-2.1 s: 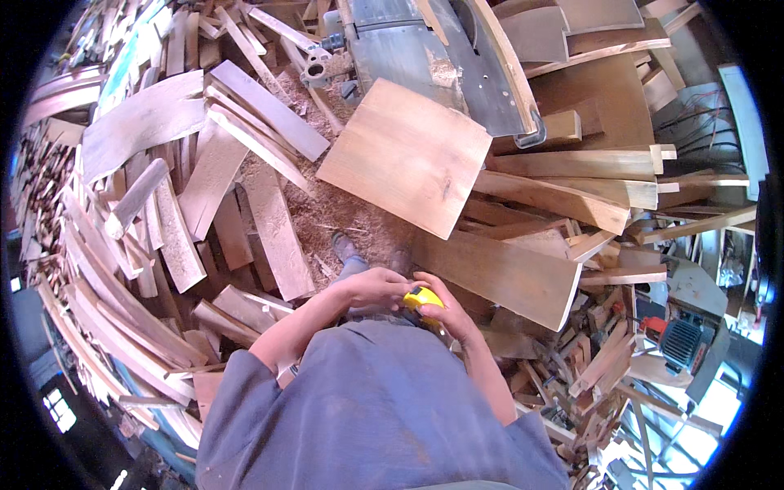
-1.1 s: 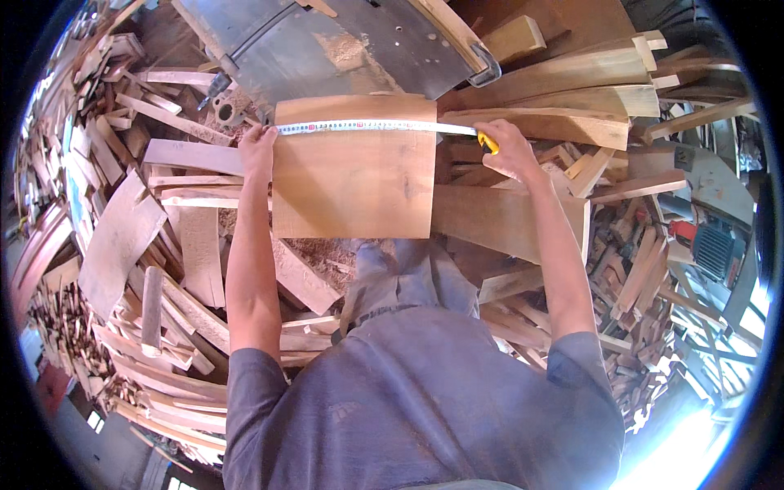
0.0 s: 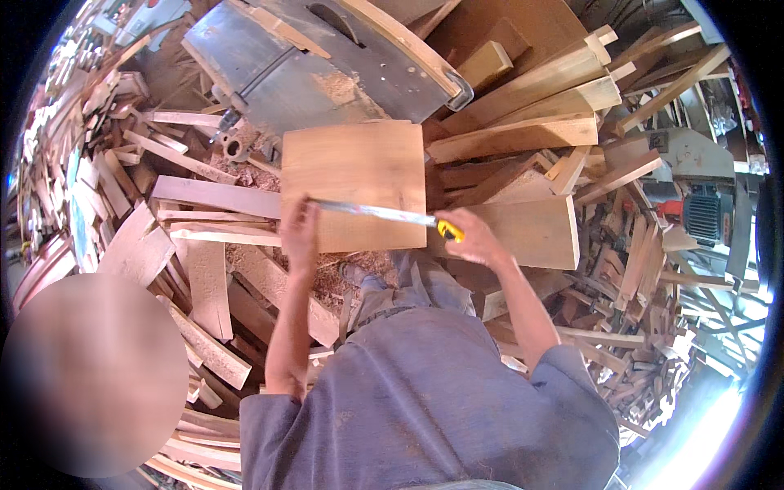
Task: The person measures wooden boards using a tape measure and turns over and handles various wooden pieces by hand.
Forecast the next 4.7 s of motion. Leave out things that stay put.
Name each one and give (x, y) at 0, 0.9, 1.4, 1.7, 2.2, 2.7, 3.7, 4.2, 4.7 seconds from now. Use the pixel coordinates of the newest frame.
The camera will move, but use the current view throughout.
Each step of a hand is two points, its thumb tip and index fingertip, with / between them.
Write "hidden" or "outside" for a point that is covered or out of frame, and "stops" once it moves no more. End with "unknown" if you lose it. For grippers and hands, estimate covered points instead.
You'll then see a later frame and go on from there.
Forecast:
yellow tape measure: (450, 230) (461, 343) (485, 336) (490, 324) (480, 318) (481, 326) hidden hidden hidden
square light wooden board: (354, 186) (354, 186) (354, 186) (354, 186) (354, 186) (354, 186) (342, 191) (348, 184) (349, 201)
left hand: (317, 203)/(311, 193) (335, 296)/(332, 301) (378, 290)/(376, 291) (384, 303)/(381, 299) (374, 307)/(374, 306) (374, 249)/(376, 250) (360, 208)/(364, 206) (341, 216)/(344, 210) (338, 241)/(339, 235)
right hand: (451, 244)/(440, 214) (453, 337)/(451, 326) (482, 341)/(480, 319) (480, 328)/(476, 309) (473, 328)/(466, 309) (469, 327)/(467, 318) (473, 316)/(473, 309) (470, 316)/(471, 313) (462, 311)/(457, 296)

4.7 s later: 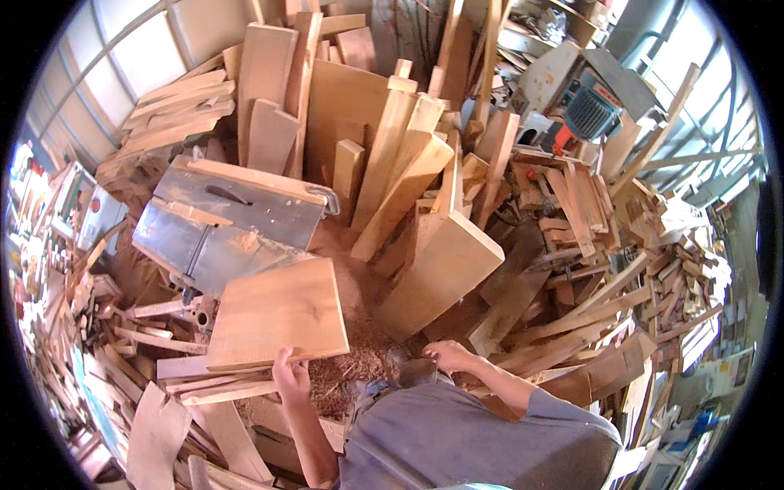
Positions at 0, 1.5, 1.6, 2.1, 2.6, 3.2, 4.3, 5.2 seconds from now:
square light wooden board: (279, 314) (316, 344) (323, 345) (383, 328) (539, 263) (604, 251) (510, 330) (467, 355)
left hand: (285, 345)/(286, 341) (318, 392)/(318, 371) (318, 392)/(322, 374) (356, 369)/(368, 356) (366, 360)/(367, 357) (351, 385)/(349, 387) (348, 407)/(345, 410) (346, 426)/(346, 427)
right hand: (434, 358)/(424, 349) (377, 353)/(366, 349) (376, 352)/(366, 348) (432, 346)/(419, 341) (567, 300)/(562, 295) (622, 285)/(620, 282) (522, 343)/(521, 345) (487, 365)/(493, 363)

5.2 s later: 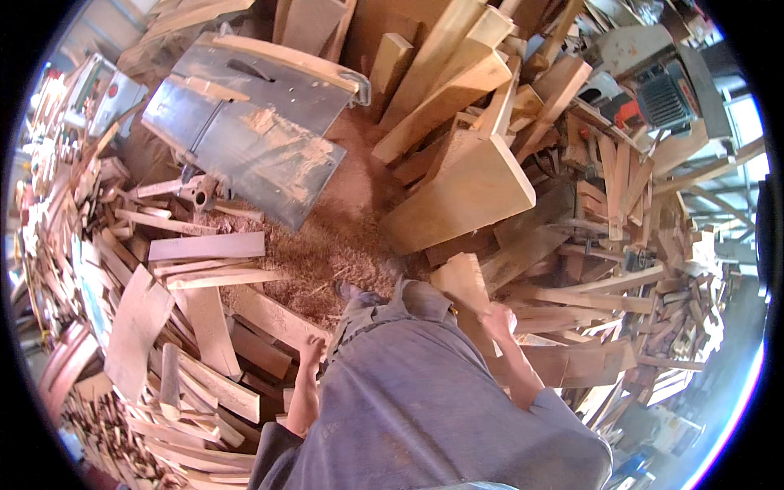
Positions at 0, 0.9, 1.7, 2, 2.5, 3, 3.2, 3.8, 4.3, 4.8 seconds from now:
square light wooden board: (464, 294) (399, 119) hidden hidden hidden hidden hidden hidden hidden hidden
left hand: (322, 334)/(322, 335) (320, 361)/(319, 369) (376, 343)/(380, 343) (368, 351)/(371, 351) (323, 335)/(324, 334) (333, 336)/(333, 338) (343, 336)/(345, 340) (194, 400)/(209, 406) (169, 394)/(180, 398) (183, 382)/(184, 406)
right hand: (480, 311)/(486, 310) (415, 117)/(422, 119) (417, 180)/(421, 181) (407, 213)/(406, 211) (373, 235)/(369, 235) (348, 218)/(348, 219) (333, 217)/(333, 217) (345, 225)/(346, 224) (362, 258)/(365, 253) (335, 259)/(335, 252)

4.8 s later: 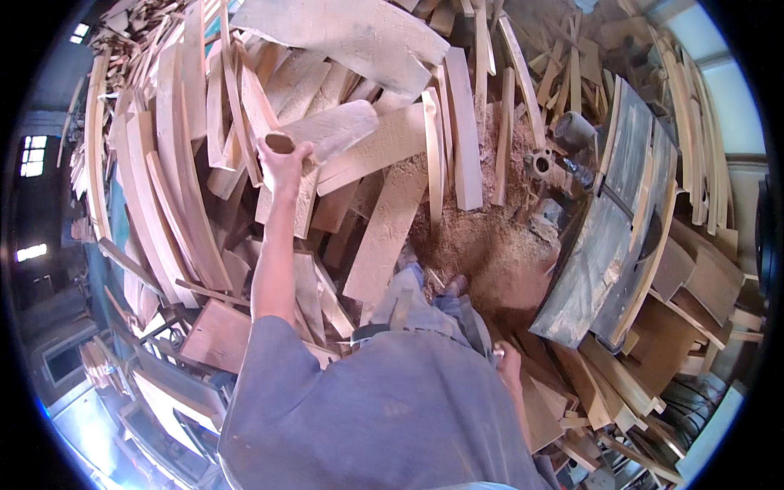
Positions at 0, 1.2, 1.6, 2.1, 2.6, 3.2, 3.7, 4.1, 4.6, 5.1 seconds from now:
short round log: (323, 134) (455, 323) hidden hidden hidden hidden (484, 232) (470, 290) (450, 298) (434, 299)
left hand: (308, 146)/(259, 137) (393, 299)/(412, 278) unknown
right hand: (495, 349)/(497, 342) (530, 384)/(530, 349) outside outside outside outside outside outside (512, 268)/(497, 264) (470, 295)/(451, 294)

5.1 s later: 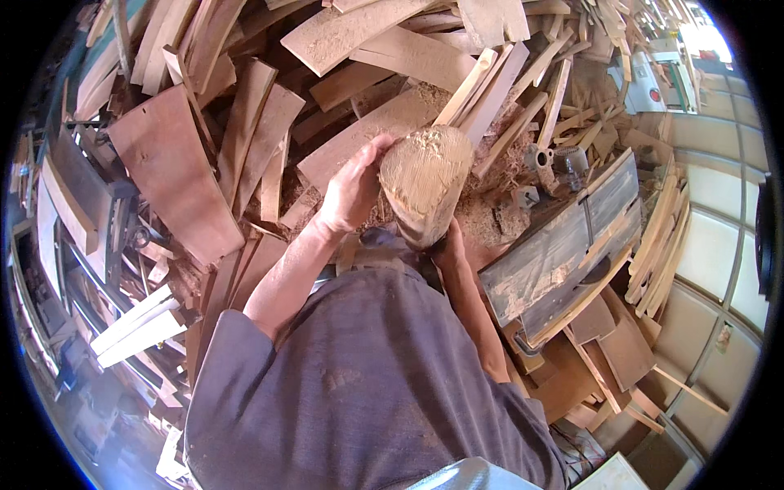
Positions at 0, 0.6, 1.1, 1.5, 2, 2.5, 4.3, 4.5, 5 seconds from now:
short round log: (425, 181) (407, 161) (395, 188) (361, 178) (319, 207) (312, 259) (219, 279) (207, 275) (194, 280)
left hand: (380, 164)/(394, 139) (353, 85)/(377, 87) (361, 158)/(392, 158) (318, 165)/(350, 153) (286, 229)/(298, 204) (284, 300)/(288, 275) (226, 372)/(186, 356) (208, 364)/(179, 344) (221, 360)/(214, 328)
right hand: (447, 208)/(425, 201) (459, 229)/(444, 224) (426, 219)/(421, 218) (409, 222)/(404, 216) (398, 232)/(392, 228) (400, 235)/(400, 234) (274, 341)/(245, 318) (276, 331)/(247, 306) (218, 346)/(214, 313)

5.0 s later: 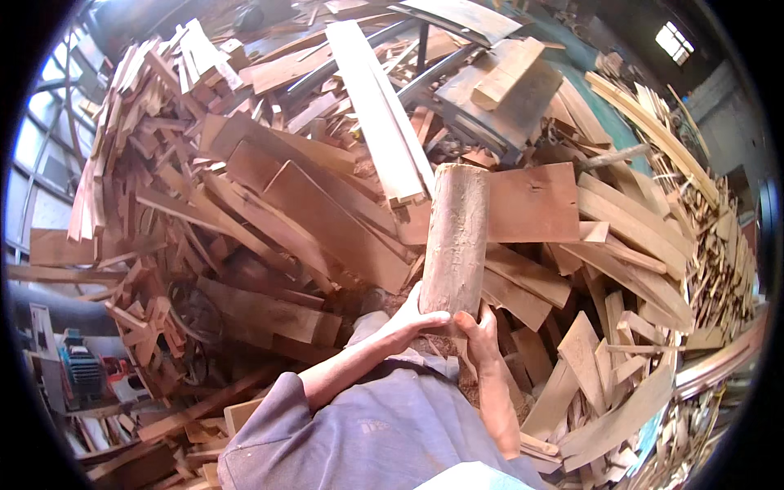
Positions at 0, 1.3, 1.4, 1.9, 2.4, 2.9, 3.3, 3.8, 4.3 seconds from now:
short round log: (456, 243) (324, 91) (324, 91) hidden hidden hidden hidden hidden hidden
wide reddish-brown board: (514, 203) (514, 203) (514, 203) (514, 203) (514, 203) (514, 203) (514, 203) (518, 209) (512, 261)
left hand: (448, 310)/(438, 277) (356, 153)/(338, 154) (380, 198)/(367, 195) (347, 284)/(345, 284) (426, 320)/(426, 312) (440, 327)/(443, 313) (500, 271)/(510, 261) (556, 203)/(567, 193) (530, 261)/(535, 252)
right hand: (461, 311)/(461, 289) (430, 390)/(437, 390) (425, 395)/(432, 395) (415, 386)/(413, 388) (407, 422)/(408, 421) (404, 421)/(406, 419) (387, 426)/(385, 425) (378, 423)/(376, 421) (490, 375)/(500, 379)

